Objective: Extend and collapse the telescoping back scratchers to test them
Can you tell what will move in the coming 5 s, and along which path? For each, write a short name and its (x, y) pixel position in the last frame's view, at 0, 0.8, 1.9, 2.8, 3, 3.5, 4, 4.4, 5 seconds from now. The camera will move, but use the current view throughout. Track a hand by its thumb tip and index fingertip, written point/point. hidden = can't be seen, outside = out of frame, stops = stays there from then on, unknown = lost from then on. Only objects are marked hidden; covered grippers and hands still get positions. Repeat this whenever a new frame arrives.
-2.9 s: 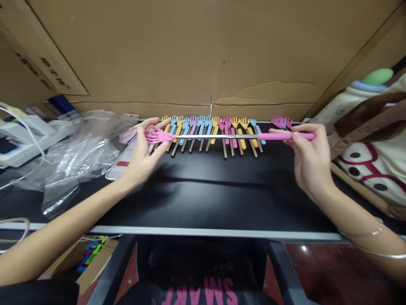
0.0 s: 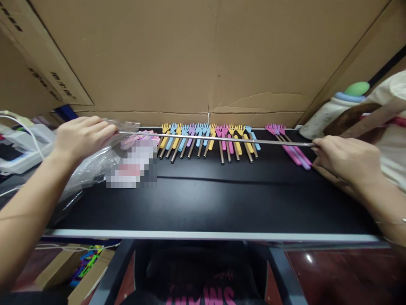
pink telescoping back scratcher: (219, 139) (225, 167) (216, 140) (224, 161) (229, 153) (226, 143) (222, 135) stops
left hand: (116, 131)/(108, 138) (211, 163)/(200, 165) (114, 134)/(107, 136) (212, 157)/(203, 162) (184, 151)/(176, 155) (129, 137)/(120, 144) (107, 128)/(104, 131) (108, 130)/(107, 129) (110, 130)/(104, 126)
right hand: (311, 150)/(313, 149) (228, 167)/(237, 167) (311, 149)/(314, 145) (224, 162)/(232, 162) (249, 155)/(258, 156) (307, 151)/(312, 150) (325, 141)/(329, 139) (329, 140)/(334, 139) (328, 140)/(337, 134)

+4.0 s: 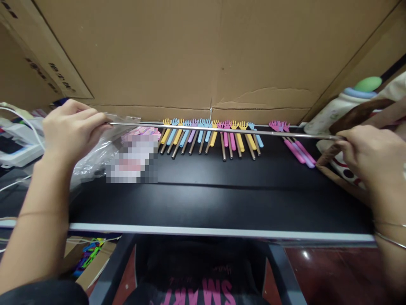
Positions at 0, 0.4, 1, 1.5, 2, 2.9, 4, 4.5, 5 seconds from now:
pink telescoping back scratcher: (225, 130) (228, 131) (226, 129) (218, 131) (205, 134) (228, 143) (224, 156) (225, 155) (228, 137)
left hand: (108, 122)/(105, 125) (108, 124)/(108, 124) (110, 124)/(104, 119) (92, 115)/(74, 110) (78, 123)/(64, 116) (178, 136)/(174, 134) (207, 154)/(206, 156) (203, 151)/(198, 153) (143, 128)/(137, 133)
right hand: (332, 139)/(336, 137) (336, 138)/(341, 136) (336, 137)/(345, 132) (337, 130)/(355, 131) (329, 138)/(337, 131) (272, 144)/(268, 132) (228, 159)/(225, 155) (232, 158)/(238, 157) (296, 146)/(306, 146)

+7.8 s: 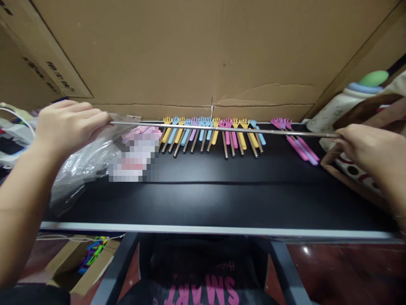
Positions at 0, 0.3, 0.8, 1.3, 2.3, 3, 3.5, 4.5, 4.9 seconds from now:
pink telescoping back scratcher: (225, 129) (227, 126) (232, 148) (231, 134) (235, 132) (229, 160) (231, 136) (230, 158) (228, 133)
left hand: (110, 121)/(99, 129) (117, 122)/(109, 130) (203, 141)/(195, 148) (161, 131)/(151, 136) (130, 128)/(126, 132) (208, 154)/(198, 157) (116, 127)/(105, 134) (217, 156)/(210, 161) (133, 123)/(123, 133)
right hand: (334, 140)/(336, 136) (331, 135)/(336, 133) (240, 148)/(248, 150) (283, 139)/(293, 138) (330, 138)/(344, 143) (234, 161)/(244, 162) (329, 154)/(347, 151) (229, 162)/(237, 161) (309, 146)/(327, 149)

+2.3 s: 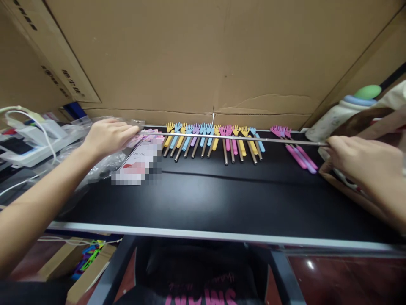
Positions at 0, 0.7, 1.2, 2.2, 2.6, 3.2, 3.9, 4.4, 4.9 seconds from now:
pink telescoping back scratcher: (235, 138) (228, 165) (231, 143) (229, 163) (227, 140) (222, 138) (227, 163) (226, 138) (234, 144)
left hand: (134, 132)/(130, 136) (207, 159)/(198, 161) (121, 131)/(110, 137) (217, 161)/(210, 166) (138, 127)/(127, 137) (113, 122)/(106, 134) (212, 156)/(204, 162) (110, 122)/(101, 134) (164, 137)/(158, 143)
right hand: (327, 147)/(341, 152) (233, 166)/(243, 167) (327, 162)/(344, 160) (228, 167)/(236, 167) (306, 154)/(324, 157) (321, 151)/(329, 149) (228, 165)/(239, 167) (326, 151)/(334, 151) unknown

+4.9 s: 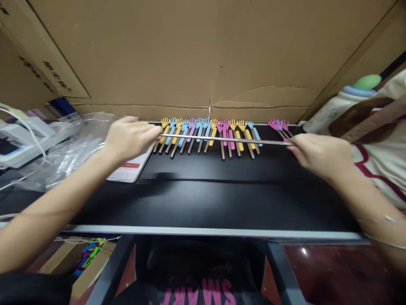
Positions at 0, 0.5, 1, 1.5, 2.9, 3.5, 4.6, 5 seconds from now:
pink telescoping back scratcher: (231, 140) (233, 150) (225, 140) (230, 155) (231, 135) (232, 135) (232, 136) (232, 147)
left hand: (158, 134)/(152, 140) (189, 143)/(184, 151) (123, 132)/(119, 141) (181, 144)/(179, 151) (119, 124)/(110, 132) (127, 130)/(125, 130) (124, 130)/(120, 127) (176, 145)/(171, 143)

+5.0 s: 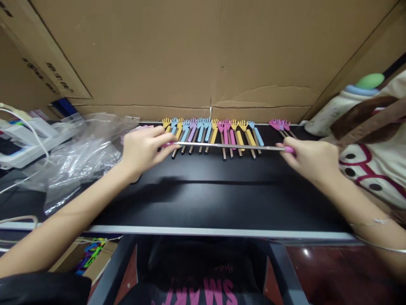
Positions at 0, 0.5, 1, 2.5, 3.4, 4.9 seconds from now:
pink telescoping back scratcher: (233, 147) (230, 161) (230, 160) (230, 132) (229, 135) (219, 138)
left hand: (178, 144)/(173, 143) (216, 161)/(209, 159) (211, 158)/(204, 156) (124, 126)/(123, 123) (134, 127)/(137, 125) (111, 131)/(108, 134)
right hand: (281, 149)/(291, 154) (236, 160)/(241, 162) (236, 161)/(247, 162) (327, 146)/(329, 146) (317, 147)/(324, 149) (323, 149)/(332, 149)

